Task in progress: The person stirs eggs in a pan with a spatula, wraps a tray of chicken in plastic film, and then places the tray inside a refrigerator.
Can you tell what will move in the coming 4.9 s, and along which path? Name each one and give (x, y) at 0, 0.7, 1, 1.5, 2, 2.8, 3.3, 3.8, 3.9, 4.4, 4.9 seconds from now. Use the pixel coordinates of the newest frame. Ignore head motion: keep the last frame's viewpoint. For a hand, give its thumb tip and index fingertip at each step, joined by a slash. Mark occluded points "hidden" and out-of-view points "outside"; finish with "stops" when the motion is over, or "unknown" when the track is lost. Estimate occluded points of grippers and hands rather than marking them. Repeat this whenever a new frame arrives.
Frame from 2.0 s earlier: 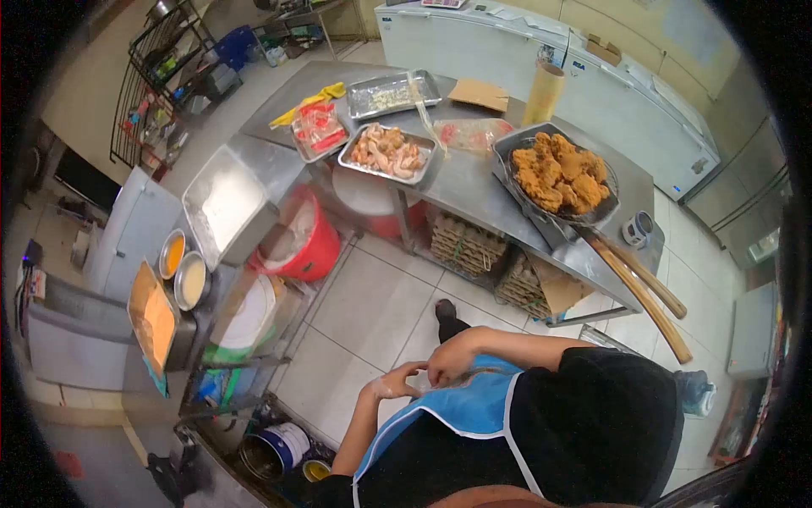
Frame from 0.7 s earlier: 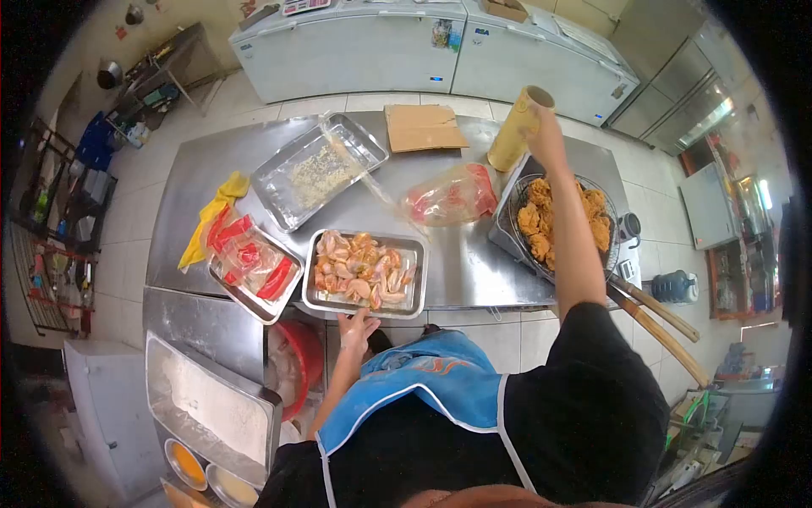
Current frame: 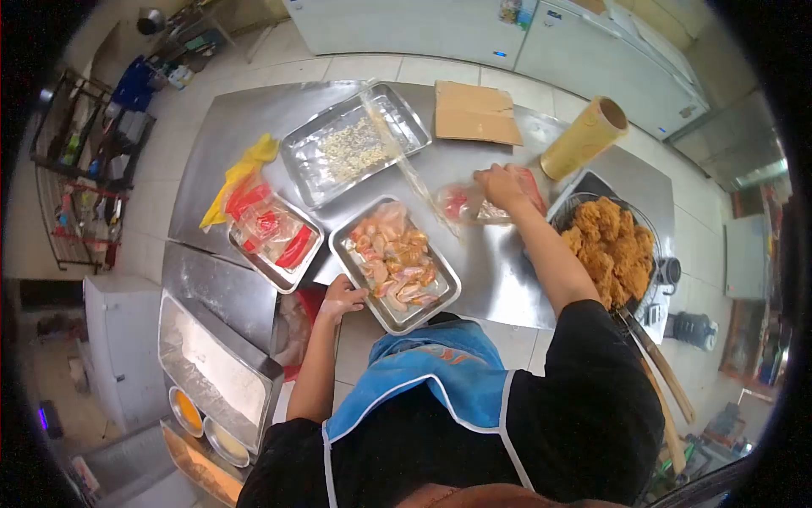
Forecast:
metal tray of raw chicken: (395, 264) (384, 264) (384, 264) (384, 264) (384, 264) (393, 261) (434, 259) (432, 249) stops
yellow roll of plastic film: (582, 138) (582, 138) (582, 138) (582, 138) (582, 138) (582, 138) (582, 138) (582, 138) (579, 139) (510, 125) (451, 147)
clear and red plastic bag: (488, 199) (270, 203) (260, 221) stops
strip of used clear film: (401, 159) (401, 159) (401, 159) (363, 114) (204, 184) hidden hidden hidden hidden hidden hidden
metal tray with crumbs: (355, 145) (355, 145) (355, 145) (355, 145) (355, 145) (355, 145) (345, 139) (316, 143) stops
left hand: (367, 291)/(361, 279) (318, 295)/(317, 291) (282, 289)/(277, 285) (318, 306)/(318, 302) (315, 309)/(313, 303) (314, 232)/(311, 224) (326, 185)/(325, 176) (298, 181)/(300, 171) (331, 191)/(332, 182) (418, 145)/(413, 118) (405, 133)/(406, 131)
right hand: (491, 189)/(480, 175) (247, 185)/(250, 164) (356, 164)/(365, 164) (361, 133)/(369, 130) (123, 156)/(131, 149) (440, 263)/(444, 261) (481, 294)/(481, 291) (598, 138)/(613, 118) (595, 134)/(603, 115) (548, 115)/(556, 106) (484, 143)/(489, 134)

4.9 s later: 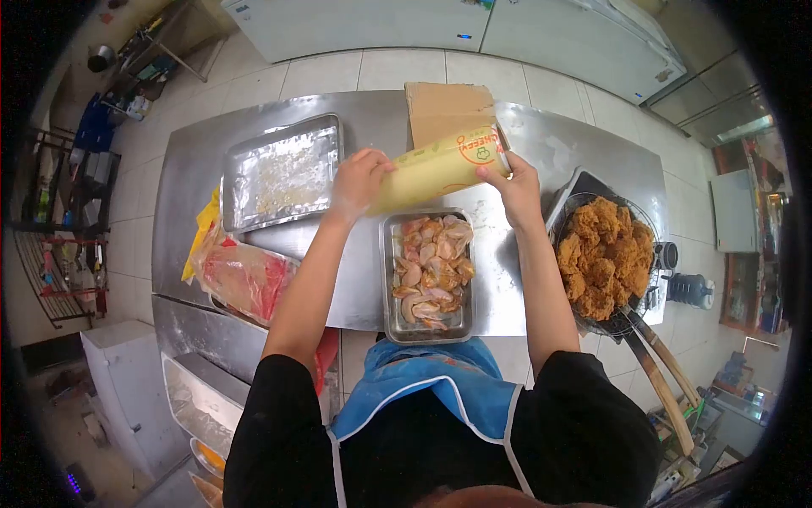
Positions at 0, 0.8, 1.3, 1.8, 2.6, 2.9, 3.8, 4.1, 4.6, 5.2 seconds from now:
yellow roll of plastic film: (438, 169) (425, 183) stops
left hand: (385, 165)/(386, 161) (423, 165)/(418, 161) (386, 167)/(389, 161) (362, 107)/(370, 109) (391, 377)/(396, 371) (397, 350)/(396, 348) (386, 310)/(394, 304) (374, 300)/(388, 298) (365, 236)/(373, 239) (372, 203)/(378, 209)
right hand: (480, 171)/(483, 157) (466, 188)/(484, 169) (455, 160)/(463, 161) (482, 136)/(481, 122) (468, 374)/(469, 375) (460, 352)/(464, 341) (472, 329)/(471, 318) (482, 291)/(466, 286) (473, 224)/(466, 223) (476, 214)/(469, 220)

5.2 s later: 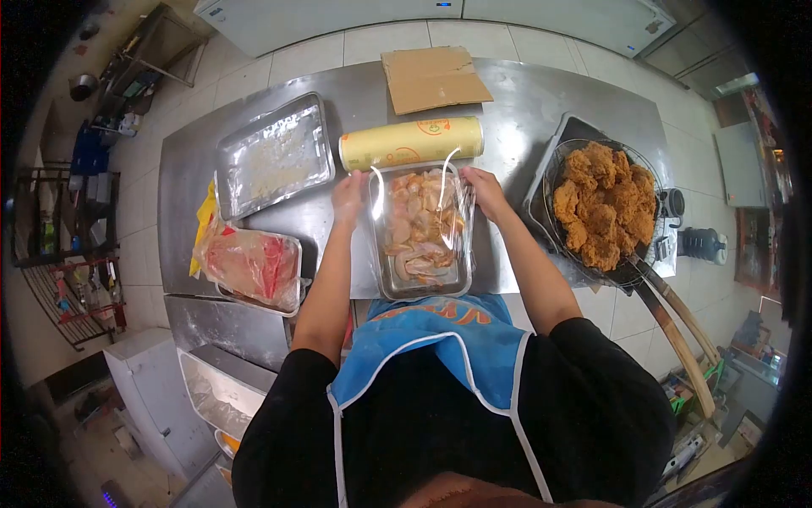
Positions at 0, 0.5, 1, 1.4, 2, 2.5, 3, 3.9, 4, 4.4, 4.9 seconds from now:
yellow roll of plastic film: (411, 144) (413, 160) (466, 200) (466, 200) (466, 200) (356, 177) (367, 226) (436, 285) (436, 286) (431, 289) (413, 171)
left hand: (358, 172)/(366, 177) (346, 174)/(356, 183) (408, 178)/(421, 177) (383, 149)/(415, 179) (367, 147)/(402, 170) (350, 207)/(345, 197) (381, 255)/(383, 239) (391, 321)/(393, 306) (389, 323)/(392, 308) (365, 329)/(365, 302) (273, 210)/(280, 172)
right hand: (463, 169)/(457, 177) (475, 166)/(479, 160) (446, 188)/(450, 196) (466, 258)/(480, 226) (451, 260)/(448, 252) (472, 265)/(460, 259) (488, 261)/(471, 259) (468, 215)/(474, 219) (497, 236)/(504, 236) (504, 306)/(505, 284) (535, 200)/(531, 165)

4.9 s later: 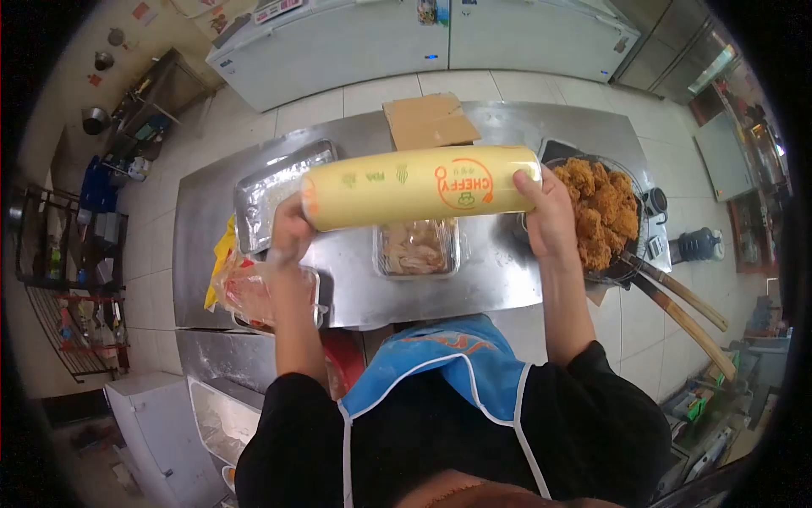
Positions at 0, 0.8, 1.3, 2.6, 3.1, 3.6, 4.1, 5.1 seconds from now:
metal tray of raw chicken: (416, 244) (424, 268) (427, 270) (422, 252) (417, 251) (430, 252) (420, 259) (498, 331)
yellow roll of plastic film: (421, 185) (418, 186) (420, 189) (420, 189) (420, 189) (445, 192) (475, 134) (472, 129)
left hand: (309, 214)/(313, 188) (391, 289)/(386, 264) (379, 209)/(381, 213) (420, 210)/(429, 205) (410, 212)/(424, 200) (414, 217)/(437, 210) (393, 201)/(408, 211) (437, 284)/(433, 286)
right hand: (517, 185)/(512, 164) (469, 174)/(466, 170) (454, 209)/(450, 214) (459, 204)/(455, 194) (537, 135)/(540, 129) (469, 160)/(472, 177) (461, 104)/(480, 108) (550, 366)/(541, 358)

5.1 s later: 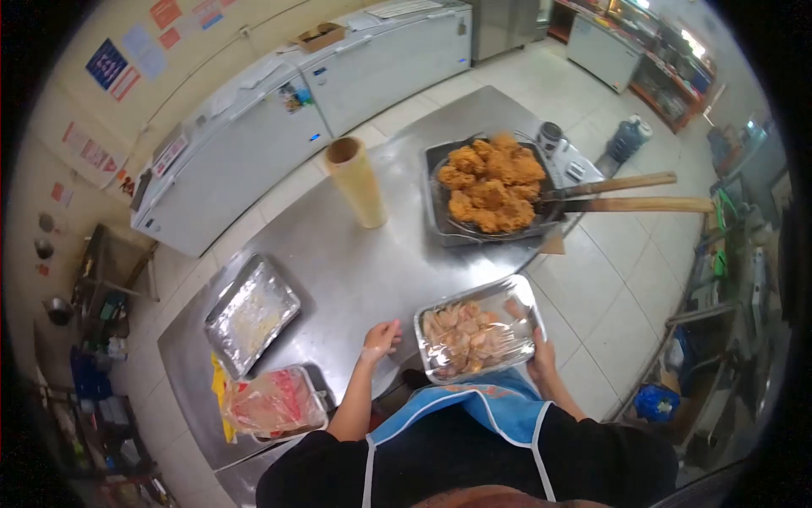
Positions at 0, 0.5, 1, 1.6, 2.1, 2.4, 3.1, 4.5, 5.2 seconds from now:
metal tray of raw chicken: (478, 330) (581, 330) (657, 256) (651, 173) (616, 103) (583, 76) (561, 28) (560, 4) (561, 2)
left hand: (397, 322)/(398, 326) (562, 325)/(563, 333) (645, 247)/(645, 257) (643, 167)/(642, 174) (614, 103)/(615, 108) (582, 74)/(584, 80) (557, 23)/(558, 29) (559, 0)/(560, 5) outside
right hand: (539, 328)/(528, 328) (620, 337)/(607, 340) (696, 268)/(687, 269) (682, 264)/(680, 269) (650, 104)/(649, 108) (614, 80)/(613, 83) (587, 64)/(589, 67) outside outside

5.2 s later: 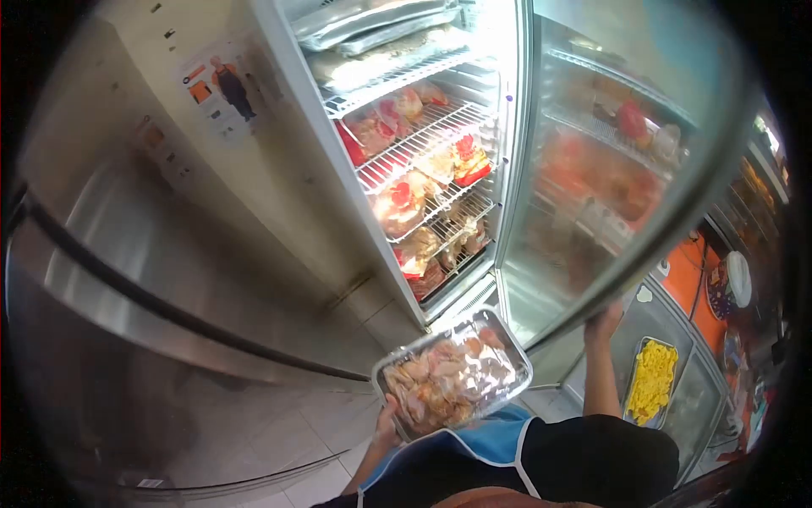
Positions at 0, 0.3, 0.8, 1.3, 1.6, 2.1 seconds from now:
metal tray of raw chicken: (452, 376) (464, 231) (424, 118) (435, 117) stops
glass refrigerator door: (622, 178) (644, 160) (638, 152) (624, 142) (558, 117) (317, 158)
left hand: (385, 398)/(417, 392) (390, 267)/(420, 255) (367, 112)/(377, 120) (414, 144)/(402, 135) (342, 229)/(333, 219) (412, 418)/(405, 410)
right hand: (616, 292)/(608, 282) (662, 276)/(654, 267) (666, 275)/(661, 265) (635, 290)/(628, 284) (565, 305)/(558, 303) (397, 252)/(403, 245)

